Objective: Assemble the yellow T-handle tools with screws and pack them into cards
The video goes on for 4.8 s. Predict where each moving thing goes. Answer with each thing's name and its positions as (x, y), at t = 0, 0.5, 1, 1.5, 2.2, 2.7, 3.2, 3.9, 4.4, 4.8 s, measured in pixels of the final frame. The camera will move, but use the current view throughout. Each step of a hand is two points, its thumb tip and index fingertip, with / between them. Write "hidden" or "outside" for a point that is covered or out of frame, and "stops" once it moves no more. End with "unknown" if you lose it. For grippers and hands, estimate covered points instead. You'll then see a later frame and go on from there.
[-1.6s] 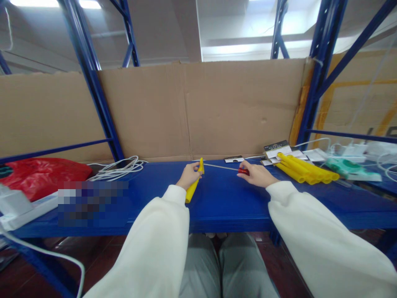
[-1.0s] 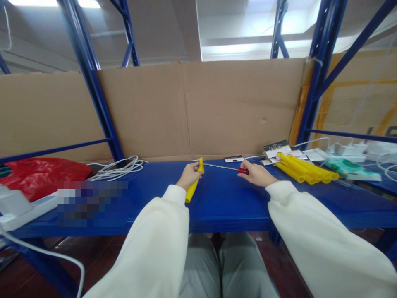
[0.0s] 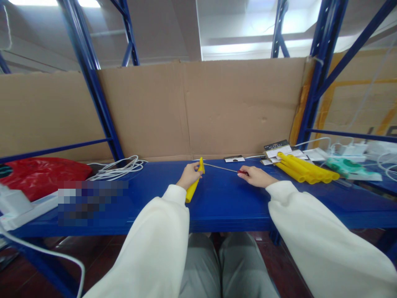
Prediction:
yellow T-handle tool: (195, 181) (196, 181) (196, 181) (195, 181) (206, 176) stops
red-handled screwdriver: (236, 171) (235, 173) (236, 171) (242, 169) (256, 172) (253, 169) (263, 172) stops
black and white packaging card: (234, 159) (234, 159) (234, 159) (234, 159) (234, 159) (234, 159) (234, 156) (233, 152) (238, 149) (230, 147)
left hand: (201, 172)/(203, 163) (202, 173)/(203, 164) (203, 173)/(203, 163) (202, 172)/(196, 159) (208, 170)/(201, 162) (199, 168)/(201, 163) (203, 168)/(207, 161) (206, 167)/(210, 160) (200, 166)/(203, 160) (208, 172)/(201, 173)
right hand: (238, 173)/(240, 176) (237, 177)/(240, 175) (239, 174)/(243, 174) (246, 172)/(247, 172) (263, 175)/(262, 176) (251, 168)/(254, 167) unknown

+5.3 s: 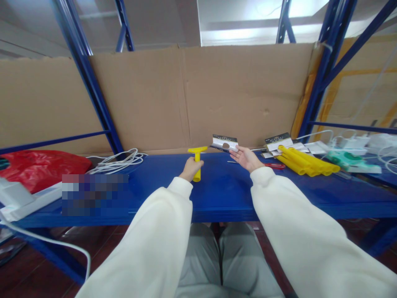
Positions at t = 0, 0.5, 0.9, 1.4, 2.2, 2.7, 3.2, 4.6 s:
yellow T-handle tool: (197, 161) (195, 160) (193, 159) (185, 156) (197, 158) (197, 161) (215, 171) (221, 169)
black and white packaging card: (225, 144) (217, 147) (214, 150) (213, 156) (210, 158) (209, 162) (207, 162) (205, 158)
right hand: (235, 146)/(234, 146) (228, 149)/(227, 148) (225, 150)/(225, 149) (223, 151)/(224, 152) (219, 157)/(220, 157) (216, 160)/(219, 160) (216, 162)/(220, 160) (216, 159)/(222, 156)

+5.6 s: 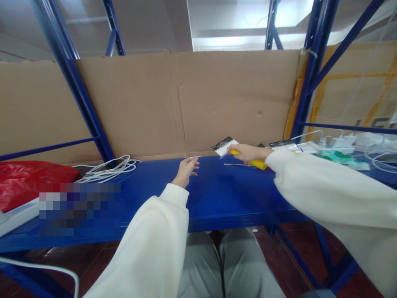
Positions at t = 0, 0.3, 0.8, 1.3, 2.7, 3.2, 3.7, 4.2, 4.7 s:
yellow T-handle tool: (247, 158) (279, 130) (279, 152) (282, 162) stops
red-handled screwdriver: (247, 165) (247, 165) (247, 165) (257, 170) (248, 169) (251, 171) stops
black and white packaging card: (225, 147) (272, 116) (271, 145) stops
left hand: (198, 158)/(199, 160) (196, 166)/(200, 162) (198, 167)/(201, 164) (199, 167)/(201, 163) (165, 163)/(158, 155) (147, 167)/(132, 162) (161, 159)/(166, 160) (168, 161)/(173, 164) (169, 162)/(173, 164)
right hand: (236, 156)/(227, 152) (272, 133)/(267, 126) (278, 152)/(271, 150) (264, 163)/(263, 165) (243, 163)/(245, 164) (246, 162)/(247, 160) (252, 160)/(250, 161) (252, 161)/(250, 163) (253, 161)/(250, 164)

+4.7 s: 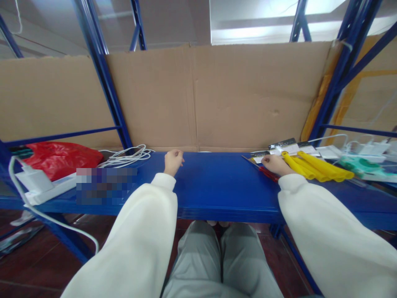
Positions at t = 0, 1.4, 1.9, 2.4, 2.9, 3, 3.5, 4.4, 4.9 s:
yellow T-handle tool: (295, 164) (291, 161) (291, 158) (290, 145) (256, 135) (247, 136) (230, 150) (228, 153) (224, 159)
black and white packaging card: (283, 147) (284, 148) (283, 145) (280, 137) (246, 128) (237, 129) (220, 146) stops
left hand: (181, 153)/(184, 155) (181, 153)/(185, 156) (182, 153)/(185, 157) (182, 152)/(186, 155) (194, 156)/(194, 159) (197, 158)/(197, 161) (207, 148)/(209, 146) (224, 149)/(226, 151) (218, 145)/(223, 150)
right hand: (263, 160)/(260, 163) (288, 160)/(290, 157) (289, 159)/(293, 155) (285, 149)/(289, 143) (255, 142)/(255, 136) (246, 143)/(246, 138) (232, 157)/(229, 152) (224, 157)/(228, 154) (221, 156)/(224, 154)

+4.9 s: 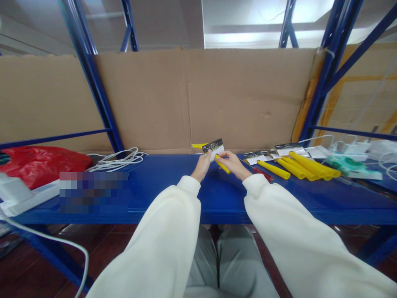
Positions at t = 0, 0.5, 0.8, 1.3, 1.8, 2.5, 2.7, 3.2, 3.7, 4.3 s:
yellow T-handle tool: (218, 161) (215, 159) (214, 158) (211, 159) (210, 159) (187, 158) (189, 158) (194, 164) (200, 170) (201, 172)
black and white packaging card: (213, 150) (212, 153) (212, 154) (211, 157) (210, 158) (211, 158) (211, 158) (214, 158) (235, 151) (229, 156)
left hand: (212, 147)/(217, 152) (208, 147)/(211, 150) (204, 147)/(209, 149) (194, 145)/(205, 149) (193, 151)/(198, 152) (197, 156)/(197, 151) (199, 156)/(199, 152) unknown
right hand: (215, 159)/(218, 156) (221, 152)/(222, 153) (221, 152)/(222, 155) (220, 153)/(221, 156) (221, 154)/(221, 156) (222, 153)/(223, 155) (222, 153)/(223, 155) (223, 151)/(225, 154) (241, 149)/(245, 145) (233, 161)/(232, 155)

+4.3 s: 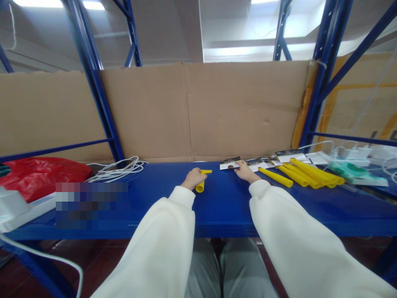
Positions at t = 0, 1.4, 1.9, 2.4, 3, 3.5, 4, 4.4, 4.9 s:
yellow T-handle tool with card: (269, 173) (269, 173) (266, 170) (265, 165) (275, 153) (271, 163) stops
right hand: (235, 169)/(233, 162) (234, 163)/(230, 163) (264, 172)/(256, 168) (264, 165)/(256, 158) (270, 158)/(266, 148) (270, 165)/(263, 163) (266, 166)/(261, 163) (251, 173)/(254, 176) (254, 176)/(252, 177)

